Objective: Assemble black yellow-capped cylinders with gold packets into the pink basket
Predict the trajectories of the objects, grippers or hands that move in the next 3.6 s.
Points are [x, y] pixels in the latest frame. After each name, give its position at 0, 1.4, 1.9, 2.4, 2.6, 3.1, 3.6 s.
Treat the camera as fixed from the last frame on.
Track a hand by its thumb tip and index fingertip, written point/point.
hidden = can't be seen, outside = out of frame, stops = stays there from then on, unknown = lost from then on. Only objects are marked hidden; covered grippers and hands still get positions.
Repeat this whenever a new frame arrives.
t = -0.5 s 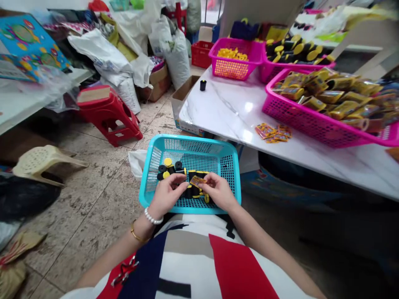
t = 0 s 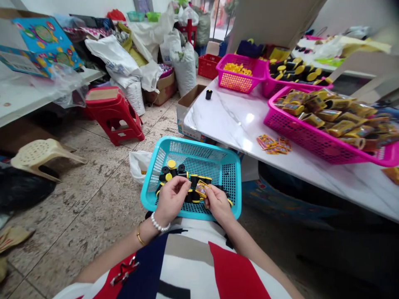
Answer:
gold printed packet sleeve: [201, 189] [195, 190] [190, 184] [193, 181] [192, 182] [193, 182] [189, 186]
black cylinder with yellow cap: hidden hidden [211, 176] [205, 182] [202, 183] [201, 184] [193, 187]
right hand: [204, 185]/[206, 197] [204, 181]/[203, 183] [210, 178]/[212, 169] [204, 184]/[207, 179] [202, 184]/[205, 180] [199, 188]/[204, 181] [199, 192]/[198, 177]

